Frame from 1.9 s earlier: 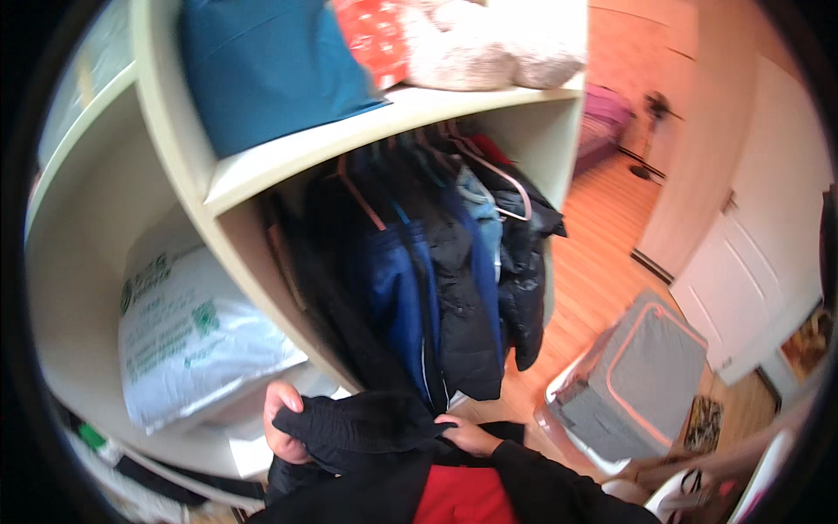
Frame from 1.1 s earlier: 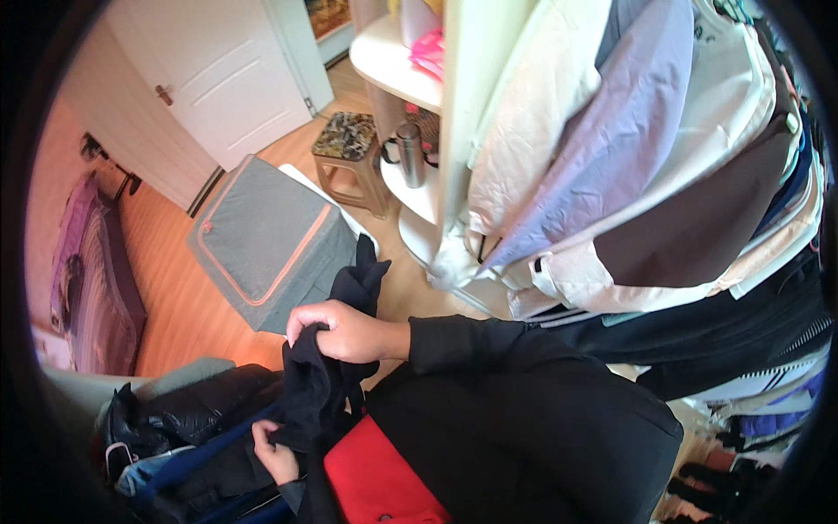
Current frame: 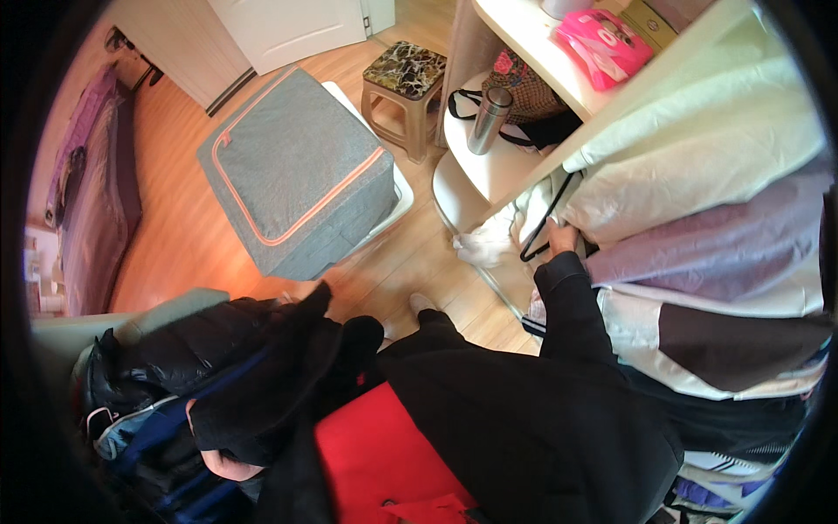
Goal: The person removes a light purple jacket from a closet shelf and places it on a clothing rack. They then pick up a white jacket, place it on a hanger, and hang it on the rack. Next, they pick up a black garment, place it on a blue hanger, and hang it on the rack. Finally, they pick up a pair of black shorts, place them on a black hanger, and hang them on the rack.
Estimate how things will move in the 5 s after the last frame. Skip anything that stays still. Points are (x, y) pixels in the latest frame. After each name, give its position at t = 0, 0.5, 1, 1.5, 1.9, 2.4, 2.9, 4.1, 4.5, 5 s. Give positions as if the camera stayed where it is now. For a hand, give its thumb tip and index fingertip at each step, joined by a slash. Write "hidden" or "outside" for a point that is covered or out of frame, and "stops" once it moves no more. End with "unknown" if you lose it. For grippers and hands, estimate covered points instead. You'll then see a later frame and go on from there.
black shorts: (268, 380) (265, 383) (265, 384) (233, 411) (203, 410) (170, 386) (161, 388) (232, 360) (198, 381) (201, 430)
black plastic hanger: (547, 220) (544, 265) (538, 317) (405, 298) (394, 266) (256, 208) (113, 397) (136, 472) hidden hidden
left hand: (209, 430)/(194, 402) (180, 441)/(170, 416) (180, 400)/(178, 364) (155, 395)/(151, 379) (117, 390)/(114, 379) (54, 342)/(55, 337) unknown
right hand: (545, 216)/(571, 212) (569, 231)/(575, 227) (521, 353)/(549, 331) (458, 343)/(451, 302) (443, 274)/(431, 276) (375, 199)/(360, 172) (232, 109)/(182, 204) (129, 308)/(165, 267) (47, 298)/(87, 244) unknown

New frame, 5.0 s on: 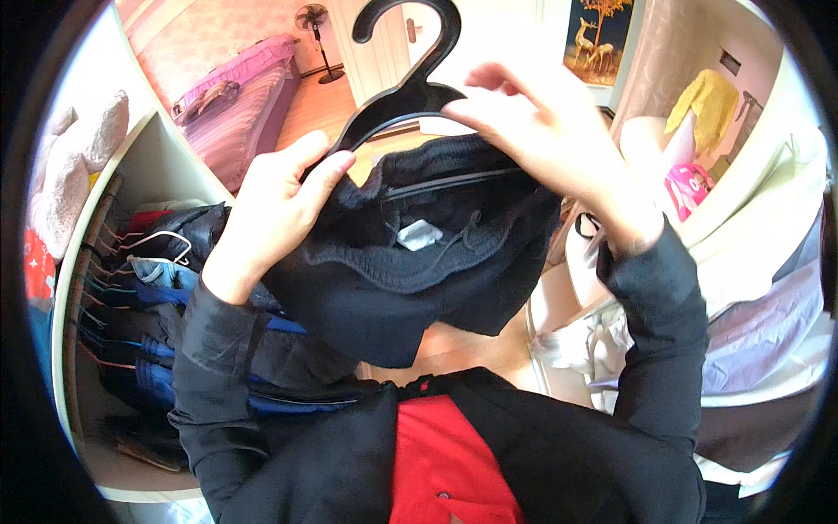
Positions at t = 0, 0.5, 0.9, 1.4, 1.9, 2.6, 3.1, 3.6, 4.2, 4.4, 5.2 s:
black shorts: (412, 262) (383, 259) (380, 258) (429, 303) (411, 326) (406, 326) (395, 303) (390, 245) (422, 239) (420, 246) (427, 274)
black plastic hanger: (409, 105) (381, 94) (348, 153) (400, 273) (379, 246) (400, 284) (400, 222) (355, 123) (376, 86) (404, 131) (394, 157)
left hand: (347, 156)/(322, 164) (321, 149)/(299, 162) (316, 199)/(318, 212) (386, 305)/(394, 313) (463, 258)/(490, 219) (404, 311)/(396, 281) (370, 255)/(370, 237) (312, 170)/(310, 146) (309, 226)/(316, 211) (277, 193)/(277, 178) (338, 219)/(318, 222)
right hand: (456, 109)/(464, 93) (452, 215)/(454, 210) (467, 129)/(487, 139) (437, 119)/(468, 110) (350, 146)/(383, 133) (488, 133)/(592, 110) (467, 322)/(480, 306) (483, 170)/(484, 127) (501, 121)/(510, 113) (519, 156)/(516, 137) (507, 196)/(509, 178)

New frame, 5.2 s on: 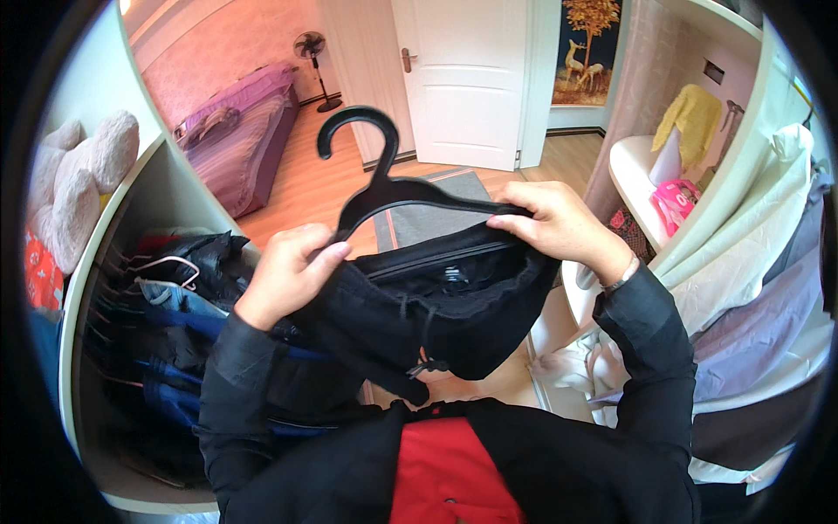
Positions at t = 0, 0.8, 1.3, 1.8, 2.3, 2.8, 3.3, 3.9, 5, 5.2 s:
black shorts: (426, 301) (379, 309) (378, 308) (380, 313) (393, 313) (394, 307) (393, 298) (397, 411) (306, 478) (321, 465)
black plastic hanger: (393, 194) (325, 214) (316, 224) (360, 168) (371, 183) (346, 225) (364, 232) (380, 377) (311, 443) (316, 420)
left hand: (342, 251)/(324, 253) (286, 266)/(267, 272) (284, 273)/(263, 282) (282, 274)/(269, 269) (269, 248)/(261, 275) (311, 277)/(290, 245) (296, 260)/(273, 267) (340, 407)/(304, 417) (210, 453)/(210, 444) (236, 443)/(203, 437)
right hand: (497, 226)/(499, 209) (484, 228)/(469, 220) (457, 198)/(441, 194) (474, 196)/(484, 184) (487, 212)/(490, 196) (471, 215)/(470, 199) (454, 206)/(455, 192) (477, 353)/(462, 351) (400, 459)/(382, 464) (399, 440)/(380, 446)

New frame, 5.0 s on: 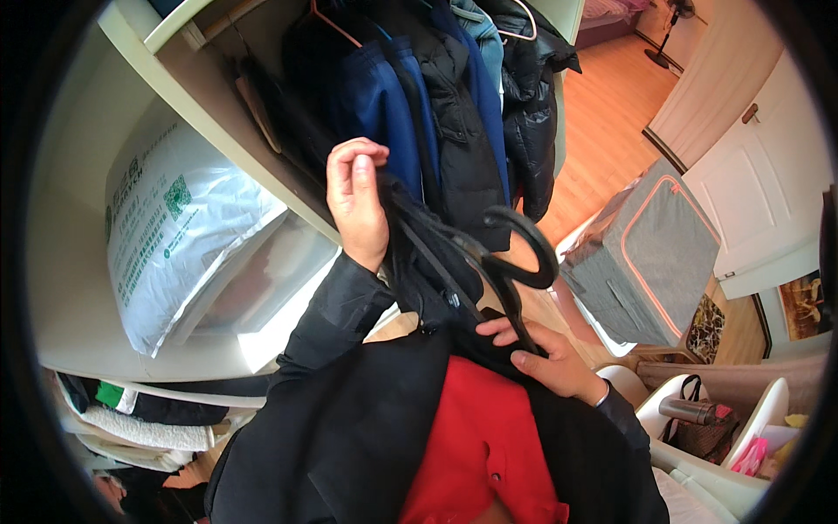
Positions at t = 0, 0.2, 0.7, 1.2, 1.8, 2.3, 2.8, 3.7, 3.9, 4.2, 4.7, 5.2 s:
black shorts: (432, 282) (457, 287) (474, 281) (468, 293) (513, 305) (498, 273) (418, 257) (444, 252) (455, 251) (473, 252) (554, 260) (735, 204)
black plastic hanger: (484, 265) (501, 250) (517, 235) (486, 241) (493, 232) (451, 159) (406, 71) (390, 163) (401, 161) (450, 187) (538, 177) hidden
left hand: (368, 158)/(378, 150) (405, 179)/(375, 139) (418, 212)/(401, 189) (384, 203)/(372, 216) (458, 241)/(434, 216) (411, 184)/(386, 178) (327, 128)/(297, 145) (343, 187)/(310, 186) (357, 192)/(325, 192) (409, 216)/(379, 215) (487, 204)/(469, 177) (717, 87)/(731, 41)
right hand: (514, 360)/(496, 345) (534, 347)/(516, 332) (551, 328)/(529, 313) (553, 311)/(526, 285) (570, 294)/(543, 275) (584, 218)/(581, 183) (528, 255)/(535, 249) (570, 218)/(563, 214) (567, 209)/(564, 204) (550, 225)/(557, 219) (631, 240)/(644, 223) unknown

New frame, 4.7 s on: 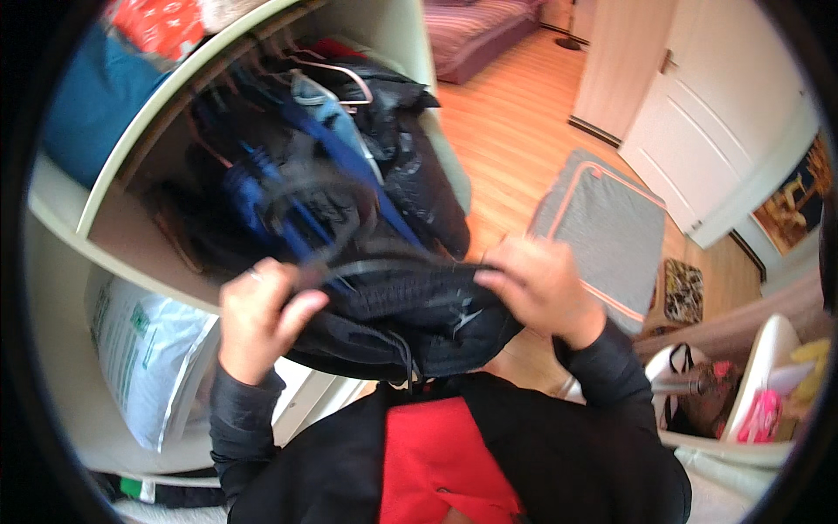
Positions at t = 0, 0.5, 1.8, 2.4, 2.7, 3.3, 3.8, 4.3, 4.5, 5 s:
black shorts: (406, 321) (626, 185) hidden (594, 290) stops
black plastic hanger: (354, 259) outside hidden hidden hidden hidden hidden hidden hidden (562, 272)
pink wire hanger: (340, 79) (340, 79) (340, 79) (350, 58) (329, 79) (316, 78) (323, 64) (346, 114) (384, 105) (580, 136)
light blue towel: hidden hidden hidden (291, 96) (291, 96) (291, 96) (291, 96) (318, 111) (330, 113) (440, 136)
denim garment on white hanger: (331, 121) (331, 121) (306, 126) (290, 143) (301, 133) (305, 129) (303, 127) (304, 128) (303, 131) (421, 194)
left hand: (319, 296)/(298, 279) (539, 65)/outside (339, 159)/(331, 152) (317, 171)/(307, 173) (338, 165)/(328, 163) (340, 155)/(331, 158) (337, 153)/(330, 154) (337, 153)/(333, 151) (336, 153)/(329, 153) (429, 148)/(379, 98)

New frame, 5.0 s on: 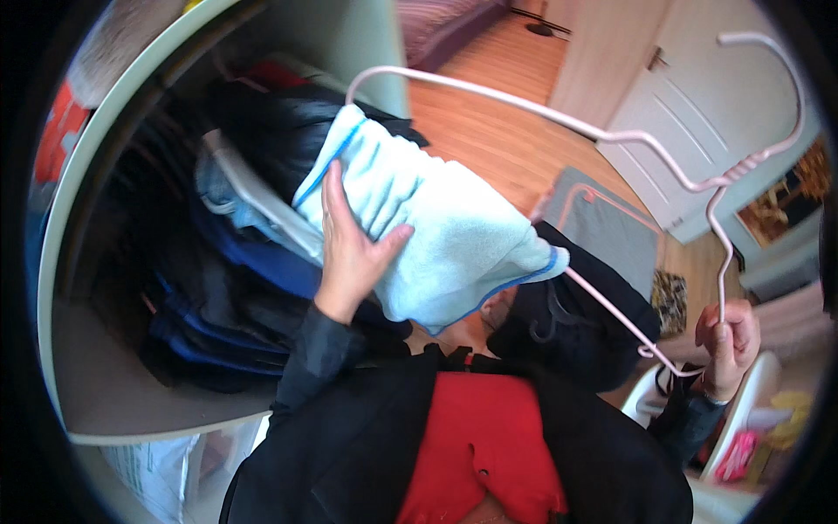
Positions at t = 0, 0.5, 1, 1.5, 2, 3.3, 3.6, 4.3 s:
pink wire hanger: (602, 203) (699, 236) (690, 268) (696, 285) (694, 275) (682, 319) (705, 301) (636, 330)
light blue towel: (432, 229) (627, 244) (716, 257) (720, 237) (639, 158) hidden (610, 130) (617, 233)
left hand: (412, 226)/(339, 156) (621, 154)/(617, 140) (703, 141)/(711, 126) (775, 81)/(746, 58) outside unknown
right hand: (717, 326)/(712, 322) (718, 335)/(712, 328) (717, 293)/(701, 305) (709, 264)/(695, 270) (715, 285)/(703, 290) (684, 324)/(678, 328) (704, 333)/(694, 338) (618, 338)/(623, 346)

